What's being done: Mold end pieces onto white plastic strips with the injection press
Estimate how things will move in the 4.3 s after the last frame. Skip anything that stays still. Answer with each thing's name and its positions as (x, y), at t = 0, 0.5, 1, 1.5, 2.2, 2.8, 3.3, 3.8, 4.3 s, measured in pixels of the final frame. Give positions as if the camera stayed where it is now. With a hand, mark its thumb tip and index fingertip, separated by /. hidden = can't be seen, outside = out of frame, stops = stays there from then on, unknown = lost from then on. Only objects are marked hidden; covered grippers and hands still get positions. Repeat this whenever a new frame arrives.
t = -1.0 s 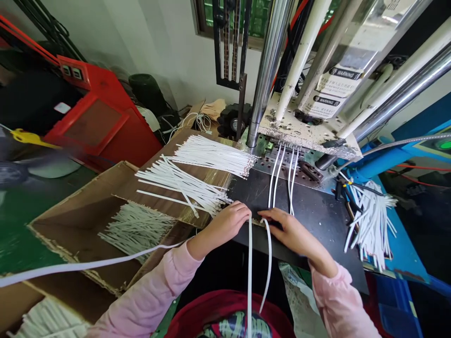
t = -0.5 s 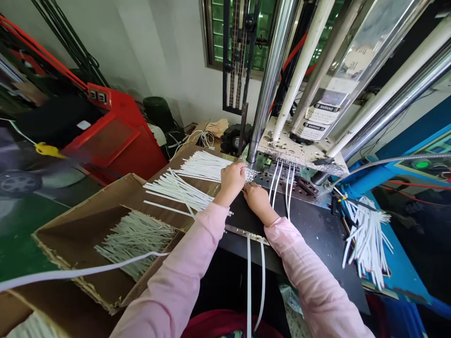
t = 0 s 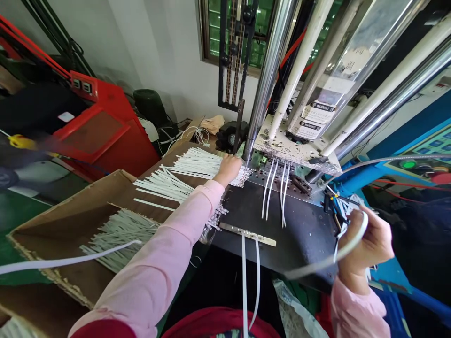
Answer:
white plastic strip: (338, 255) (283, 298) (274, 302) (278, 302) (282, 302) (282, 302) (281, 299) stops
white plastic strip: hidden hidden (235, 164) (205, 231) (193, 248) (194, 291) (213, 285) (202, 273) (211, 260)
left hand: (239, 166)/(239, 169) (237, 167)/(237, 171) (238, 163)/(241, 162) (204, 187)/(212, 184) (236, 222)/(240, 225) (223, 224)/(246, 217) (219, 218)/(235, 211) (235, 229)/(242, 223) (239, 227)/(246, 225)
right hand: (348, 214)/(350, 208) (269, 237)/(265, 238) (264, 241)/(259, 240) (262, 242)/(258, 237) stops

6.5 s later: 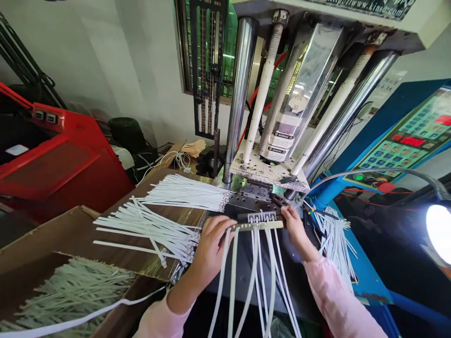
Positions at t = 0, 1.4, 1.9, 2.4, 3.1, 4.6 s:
slotted metal holder bar: (258, 215) (258, 259) stops
white plastic strip: (233, 282) (249, 216) stops
white plastic strip: (252, 282) (262, 217) stops
white plastic strip: (273, 280) (266, 218) stops
white plastic strip: (221, 280) (246, 216) stops
bunch of four white strips with molded ends: (271, 272) (261, 277) stops

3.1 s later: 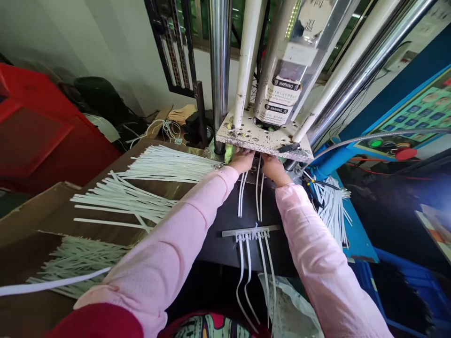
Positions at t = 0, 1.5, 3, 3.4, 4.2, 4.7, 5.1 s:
slotted metal holder bar: (251, 230) (251, 230) (238, 249) (222, 226) (247, 208) (219, 239) (216, 246)
bunch of four white strips with molded ends: (256, 274) (256, 274) (233, 287) (223, 279) (247, 272) (146, 163) hidden
left hand: (249, 159)/(255, 151) (193, 256)/(200, 224) (213, 226)/(218, 226) (219, 244)/(223, 262) (247, 268)/(246, 293) (119, 176)/(152, 164) (185, 224)/(185, 208)
right hand: (266, 163)/(261, 155) (292, 271)/(286, 243) (276, 243)/(268, 235) (234, 233)/(242, 238) (255, 217)/(261, 222) (237, 241)/(238, 234) (232, 204)/(229, 202)

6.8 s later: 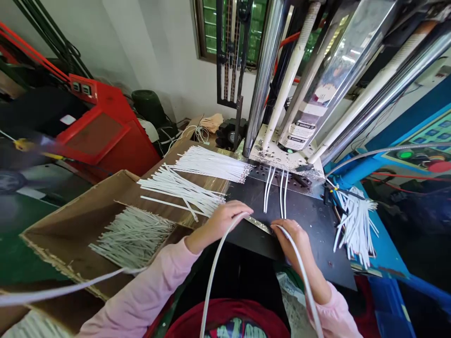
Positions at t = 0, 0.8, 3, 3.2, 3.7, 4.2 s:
slotted metal holder bar: (259, 224) (265, 228) (265, 227) (267, 228) (271, 232) (266, 228)
white plastic strip: (214, 266) (237, 283) (242, 256) stops
white plastic strip: (304, 272) (298, 282) (291, 286) stops
white plastic strip: hidden hidden hidden (233, 275) (239, 284) (240, 283)
white plastic strip: hidden hidden (283, 203) (375, 268) (326, 294) (305, 296)
left hand: (250, 213)/(254, 213) (261, 223)/(263, 225) unknown
right hand: (274, 225)/(269, 226) (273, 229)/(269, 232) (322, 187)/(321, 179) (347, 209)/(348, 206) (292, 234)/(288, 235) (281, 232)/(277, 235)

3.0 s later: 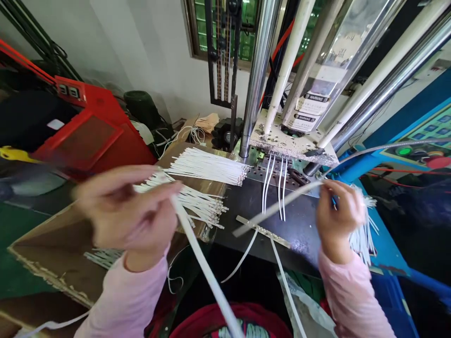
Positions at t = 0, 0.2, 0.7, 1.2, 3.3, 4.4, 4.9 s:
slotted metal holder bar: (264, 231) (266, 233) (271, 235) (265, 231) (279, 186) hidden hidden
white plastic strip: (267, 185) (267, 185) (267, 185) (267, 185) (285, 269) hidden hidden
white plastic strip: (279, 189) (279, 189) (279, 189) (279, 189) (301, 272) hidden hidden
white plastic strip: (284, 190) (284, 190) (284, 190) (284, 190) (310, 276) hidden hidden
white plastic strip: (264, 184) (264, 184) (264, 184) (264, 184) (279, 270) hidden hidden
white plastic strip: (241, 260) (241, 260) (241, 260) (241, 260) (265, 240) (270, 187) (270, 187)
white plastic strip: (286, 286) (286, 286) (286, 286) (286, 286) (288, 227) (279, 189) (279, 189)
white plastic strip: hidden (234, 282) (242, 288) (244, 287) (252, 235) (267, 186) (267, 186)
white plastic strip: (282, 204) (377, 268) (330, 295) (309, 297) (305, 225) (285, 190) (285, 190)
right hand: (321, 188)/(320, 180) (348, 210)/(348, 207) (292, 237)/(288, 237) (280, 235)/(276, 237) (307, 221)/(308, 227) unknown

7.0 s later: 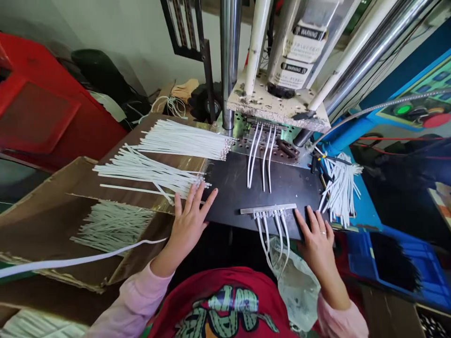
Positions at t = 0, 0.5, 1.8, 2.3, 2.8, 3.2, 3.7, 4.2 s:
slotted metal holder bar: (268, 208) (268, 208) (258, 213) (265, 215) (252, 213) (264, 220) (257, 200) (256, 188)
white plastic strip: (267, 233) (267, 233) hidden (252, 242) (240, 240) (251, 245) (256, 220) hidden
white plastic strip: (280, 237) (280, 237) hidden (268, 246) (256, 245) (267, 253) (261, 234) hidden
white plastic strip: (288, 239) (288, 239) hidden (280, 248) (267, 252) (275, 266) (257, 262) hidden
white plastic strip: (261, 237) (261, 237) hidden (243, 240) (230, 239) (242, 241) (250, 215) hidden
white plastic molding runner: (268, 212) (268, 212) (263, 216) (302, 225) hidden hidden hidden hidden
left hand: (204, 220)/(217, 192) (201, 216)/(219, 192) (252, 214)/(254, 213) (235, 210)/(237, 209) (230, 202)/(232, 201) (242, 208)/(244, 206) (257, 227)/(251, 247) unknown
right hand: (301, 238)/(297, 213) (304, 235)/(301, 210) (256, 221)/(263, 220) (331, 216)/(331, 228) (320, 270)/(336, 284) (300, 237)/(294, 225) (263, 209)/(267, 217) (261, 197)/(263, 200)

